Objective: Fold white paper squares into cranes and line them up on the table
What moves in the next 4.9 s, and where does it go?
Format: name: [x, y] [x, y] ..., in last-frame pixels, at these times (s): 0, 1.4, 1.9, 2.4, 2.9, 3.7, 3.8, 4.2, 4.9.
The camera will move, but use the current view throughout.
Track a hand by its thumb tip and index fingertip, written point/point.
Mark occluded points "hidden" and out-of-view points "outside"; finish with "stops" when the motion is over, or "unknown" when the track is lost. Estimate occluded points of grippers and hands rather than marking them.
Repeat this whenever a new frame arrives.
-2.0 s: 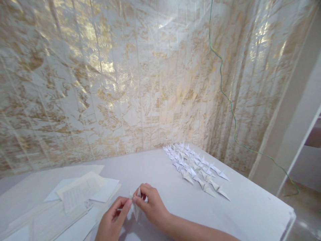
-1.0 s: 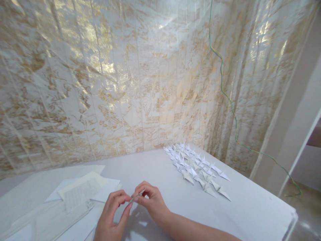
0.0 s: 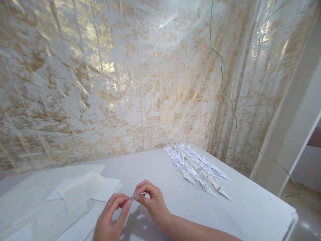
off-white paper crane: [134, 198] [134, 205] [135, 205] [137, 197] [141, 200] [136, 197] [136, 197] [133, 201] [135, 200]
left hand: [131, 201]/[130, 206] [129, 200]/[127, 201] [133, 200]/[131, 209] [140, 202]/[142, 213] [145, 208]/[144, 209] [132, 199]/[130, 204] [133, 199]/[130, 205] [132, 198]/[129, 205] [132, 198]/[133, 200]
right hand: [134, 198]/[134, 199] [130, 200]/[136, 203] [131, 197]/[138, 203] [135, 191]/[139, 198] [136, 190]/[142, 195] [130, 197]/[134, 202] [130, 198]/[132, 204] [128, 202]/[128, 203] [131, 200]/[130, 200]

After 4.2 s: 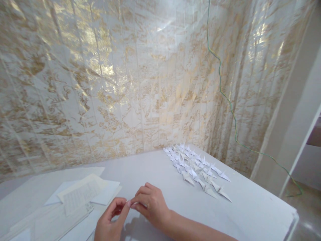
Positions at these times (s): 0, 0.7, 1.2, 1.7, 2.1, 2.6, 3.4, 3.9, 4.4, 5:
off-white paper crane: [132, 204] [134, 202] [136, 202] [139, 198] [138, 198] [137, 204] [134, 205] [134, 204] [132, 199] [131, 201]
left hand: [132, 201]/[128, 208] [131, 201]/[133, 202] [133, 201]/[134, 206] [136, 202]/[132, 208] [136, 202]/[133, 210] [134, 200]/[131, 209] [135, 202]/[132, 211] [134, 202]/[129, 216] [131, 200]/[130, 202] [131, 202]/[127, 207]
right hand: [127, 205]/[128, 206] [131, 202]/[130, 203] [133, 203]/[131, 206] [132, 198]/[133, 202] [131, 201]/[135, 204] [136, 192]/[136, 189] [131, 200]/[139, 202] [131, 202]/[140, 192] [131, 201]/[138, 201] [130, 204]/[139, 202]

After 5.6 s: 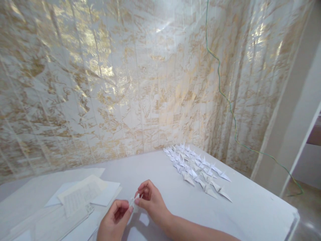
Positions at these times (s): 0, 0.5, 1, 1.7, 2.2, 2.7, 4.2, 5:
off-white paper crane: [133, 202] [132, 203] [135, 204] [135, 204] [136, 200] [136, 203] [197, 169] hidden
left hand: [135, 205]/[129, 209] [137, 206]/[139, 210] [137, 205]/[141, 211] [142, 208]/[141, 221] [140, 206]/[139, 218] [141, 209]/[139, 220] [142, 207]/[141, 221] unknown
right hand: [133, 202]/[140, 192] [132, 204]/[136, 193] [131, 202]/[136, 203] [136, 192]/[138, 203] [139, 187]/[141, 193] [139, 190]/[138, 197] [198, 182]/[195, 185] [141, 235]/[133, 235]

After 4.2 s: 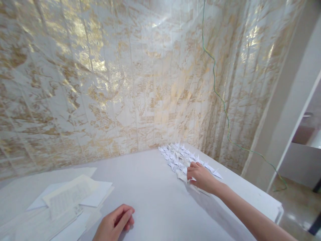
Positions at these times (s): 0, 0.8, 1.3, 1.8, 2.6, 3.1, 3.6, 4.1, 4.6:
white paper square: hidden hidden hidden [90, 196] [125, 197] [127, 196] [127, 195] [132, 197] [127, 194]
right hand: [191, 181]/[189, 184] [132, 236]/[124, 236] [124, 240]/outside [120, 206]/[120, 181] [134, 203]/[130, 181] [129, 207]/[129, 186] [130, 199]/[129, 191] [131, 187]/[130, 189] [139, 184]/[140, 183]

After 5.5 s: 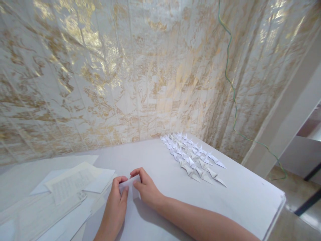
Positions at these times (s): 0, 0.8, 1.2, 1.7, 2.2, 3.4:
right hand: [134, 186]/[131, 176] [134, 185]/[131, 180] [136, 184]/[130, 168] [139, 181]/[132, 172] [140, 180]/[134, 171] [132, 195]/[128, 182]

